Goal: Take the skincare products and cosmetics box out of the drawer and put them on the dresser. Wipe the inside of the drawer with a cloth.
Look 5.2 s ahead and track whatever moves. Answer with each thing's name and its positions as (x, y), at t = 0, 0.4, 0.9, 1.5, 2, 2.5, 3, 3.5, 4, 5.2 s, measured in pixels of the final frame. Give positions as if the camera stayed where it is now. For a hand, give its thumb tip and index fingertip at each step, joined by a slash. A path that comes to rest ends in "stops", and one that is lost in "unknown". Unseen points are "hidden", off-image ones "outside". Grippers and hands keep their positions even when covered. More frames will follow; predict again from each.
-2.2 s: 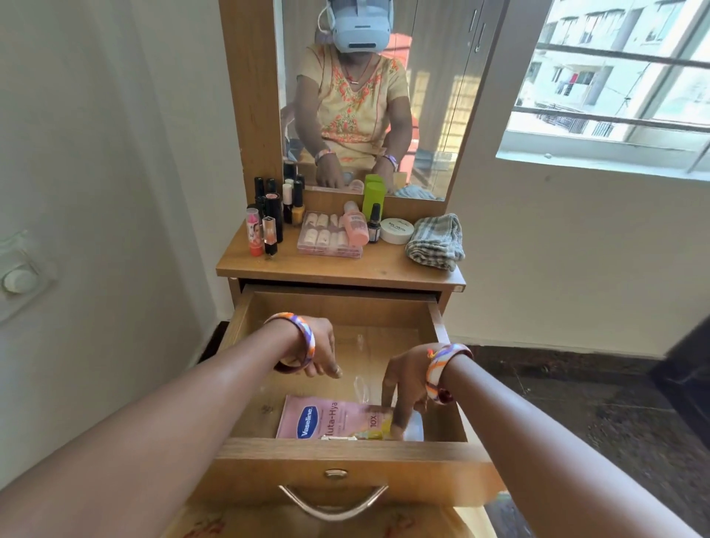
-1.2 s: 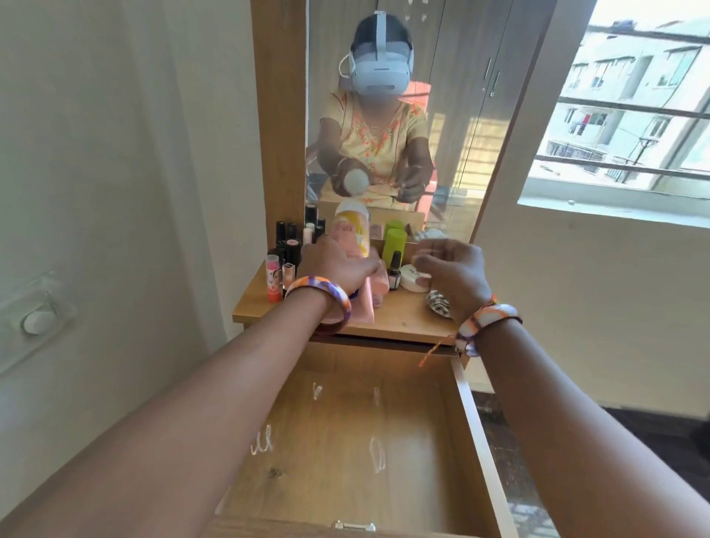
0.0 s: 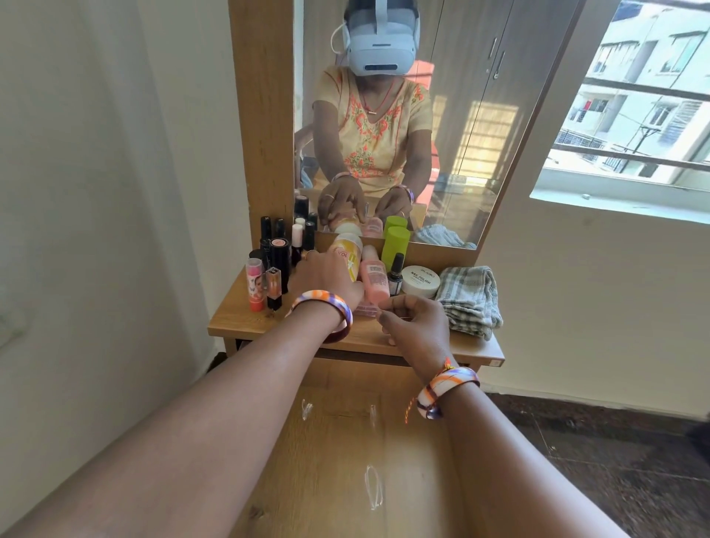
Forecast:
pink Vaseline lotion tube: (342, 264) (331, 282) stops
grey and white checked cloth: (469, 298) (469, 298) (476, 298) (482, 365) (433, 400) (392, 436) (423, 533) (355, 485) (451, 530) (388, 507)
left hand: (361, 276)/(328, 262) (371, 259)/(357, 244) (433, 320)/(444, 310) (444, 391)/(427, 309) (432, 378)/(422, 371) (355, 415)/(341, 405) (400, 431)/(350, 347) (344, 335)/(330, 351) (338, 490)/(326, 514) (372, 421)/(371, 419)
right hand: (377, 313)/(375, 308) (396, 305)/(386, 294) (454, 322)/(454, 309) (446, 324)/(465, 345) (470, 299)/(432, 334) (427, 410)/(408, 387) (425, 419)/(402, 412) (387, 451)/(371, 445) (439, 454)/(443, 439) (406, 490)/(409, 463)

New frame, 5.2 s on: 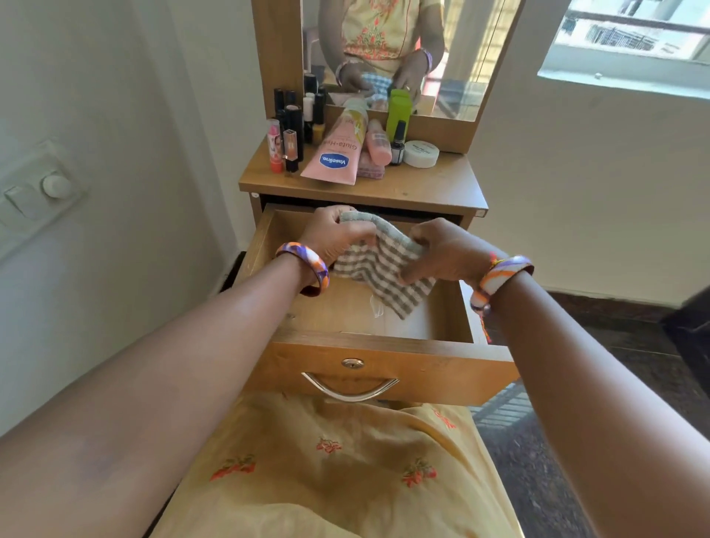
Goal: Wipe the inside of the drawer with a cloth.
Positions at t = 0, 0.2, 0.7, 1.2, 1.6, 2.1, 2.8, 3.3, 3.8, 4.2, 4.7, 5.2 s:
grey and white checked cloth: (383, 261) (389, 271) (403, 264) (369, 331) (398, 289) (412, 303) (308, 265) (302, 278) (283, 271) (317, 274) (339, 313) (321, 324)
left hand: (374, 237)/(373, 232) (391, 237)/(386, 231) (274, 236)/(245, 222) (265, 248)/(253, 240) (267, 250)/(256, 242) (266, 252)/(257, 248) (264, 234)/(255, 242) (265, 232)/(256, 243) (264, 232)/(257, 238) (262, 233)/(260, 240) (263, 233)/(261, 244) (268, 235)/(265, 243)
right hand: (398, 282)/(402, 266) (392, 270)/(384, 246) (415, 260)/(413, 244) (370, 334)/(352, 317) (392, 260)/(400, 261) (416, 271)/(419, 275) (309, 264)/(312, 257) (302, 279)/(304, 268) (288, 276)/(289, 267) (306, 264)/(308, 258) (328, 302)/(307, 298) (306, 320)/(280, 323)

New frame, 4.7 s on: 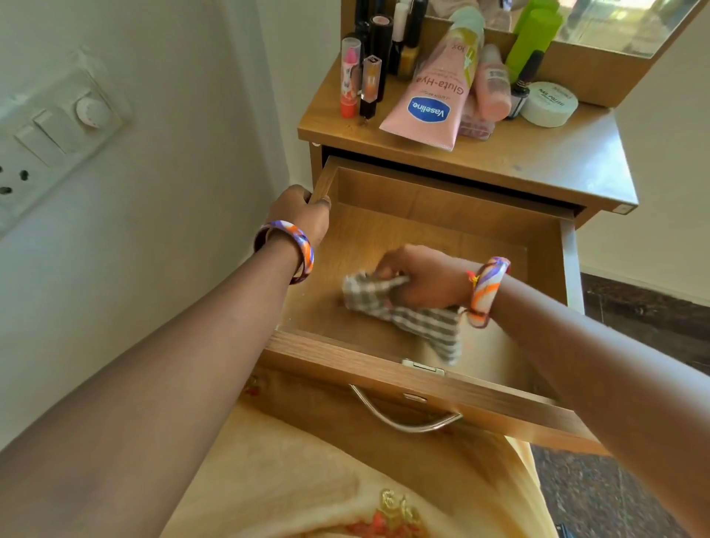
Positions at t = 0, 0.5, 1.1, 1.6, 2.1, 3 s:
grey and white checked cloth: (402, 311) (378, 320) (322, 292) (359, 306) (351, 238) (342, 212)
left hand: (322, 194)/(318, 206) (328, 197)/(323, 207) (320, 194)/(317, 208) (322, 185)/(317, 211) (309, 188)/(310, 214) (309, 192)/(309, 210)
right hand: (391, 296)/(365, 284) (362, 315)/(330, 309) (309, 272)/(308, 242) (357, 295)/(356, 280) (349, 201)/(354, 206) (341, 174)/(342, 168)

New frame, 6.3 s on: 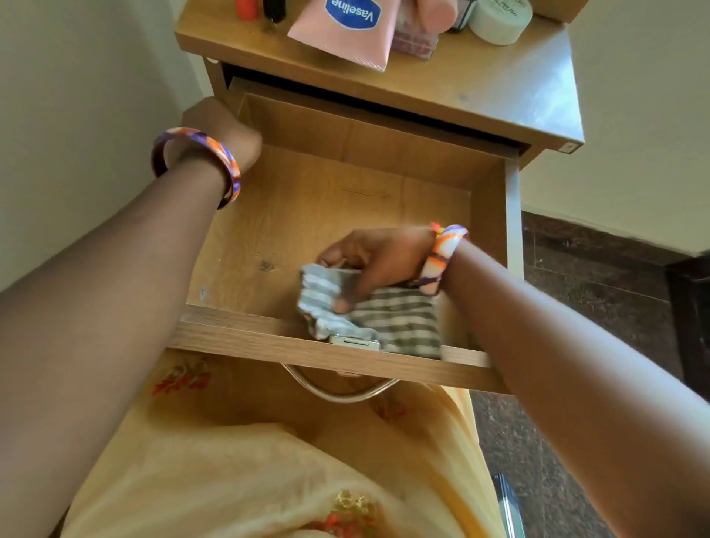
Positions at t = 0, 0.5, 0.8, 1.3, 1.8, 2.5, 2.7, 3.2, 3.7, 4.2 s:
grey and white checked cloth: (372, 313) (288, 305) (365, 299) (490, 290) (469, 267) (432, 165) (370, 143) (235, 153) (274, 283) (264, 292)
right hand: (336, 317)/(322, 278) (268, 313)/(241, 284) unknown

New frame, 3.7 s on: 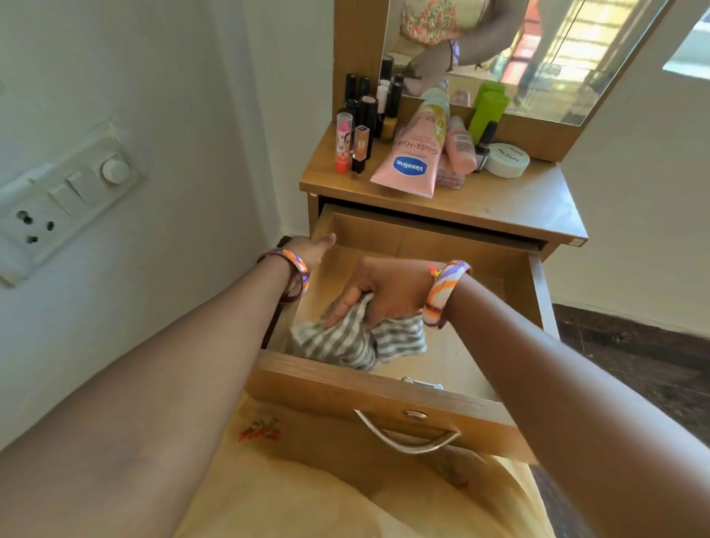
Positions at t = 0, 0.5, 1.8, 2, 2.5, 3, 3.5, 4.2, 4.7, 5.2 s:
grey and white checked cloth: (355, 338) (338, 354) (487, 307) (560, 318) (525, 377) (422, 364) (475, 279) (349, 316) (436, 284) (462, 241)
left hand: (335, 232)/(315, 250) (327, 232)/(313, 251) (327, 232)/(310, 253) (327, 233)/(311, 253) (327, 235)/(313, 254) (326, 233)/(312, 255) (328, 234)/(314, 253) (326, 233)/(316, 257) (363, 193)/(359, 211) (458, 208)/(457, 203)
right hand: (368, 322)/(319, 318) (347, 358)/(316, 341) (504, 277)/(484, 257) (505, 320)/(511, 308) (492, 371)/(481, 364) (406, 366)/(407, 366) (486, 276)/(482, 282) (338, 323)/(326, 302) (437, 251)/(419, 250) (474, 216)/(445, 213)

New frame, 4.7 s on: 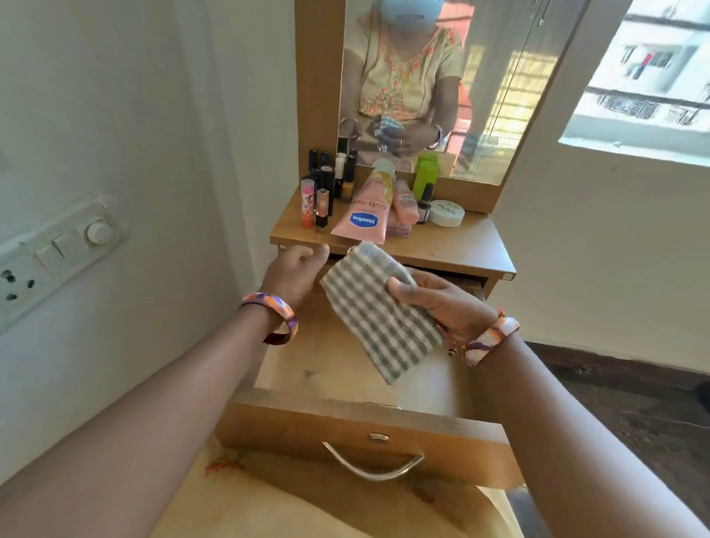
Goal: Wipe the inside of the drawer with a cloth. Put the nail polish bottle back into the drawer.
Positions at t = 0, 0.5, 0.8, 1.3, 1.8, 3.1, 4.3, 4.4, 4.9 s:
grey and white checked cloth: (379, 311) (401, 276) (415, 273) (495, 230) (497, 225) hidden (473, 224) stops
lime green nail polish bottle: hidden hidden hidden hidden hidden hidden (335, 206) (337, 251) (322, 287)
beige nail polish bottle: hidden hidden hidden hidden hidden hidden (316, 183) (318, 233) (311, 285)
left hand: (323, 242)/(321, 259) (397, 250)/(397, 247) (412, 230)/(392, 231) (494, 247)/(472, 213) (479, 248)/(481, 227) (316, 148)/(309, 146) (321, 153)/(318, 153) (323, 209)/(319, 204) (301, 267)/(307, 271)
right hand: (383, 286)/(369, 286) (412, 257)/(392, 256) (417, 264)/(405, 252) (494, 235)/(496, 219) (492, 242)/(488, 237) (341, 138)/(339, 139) (335, 171)/(341, 166) (338, 217)/(345, 213) (332, 275)/(331, 265)

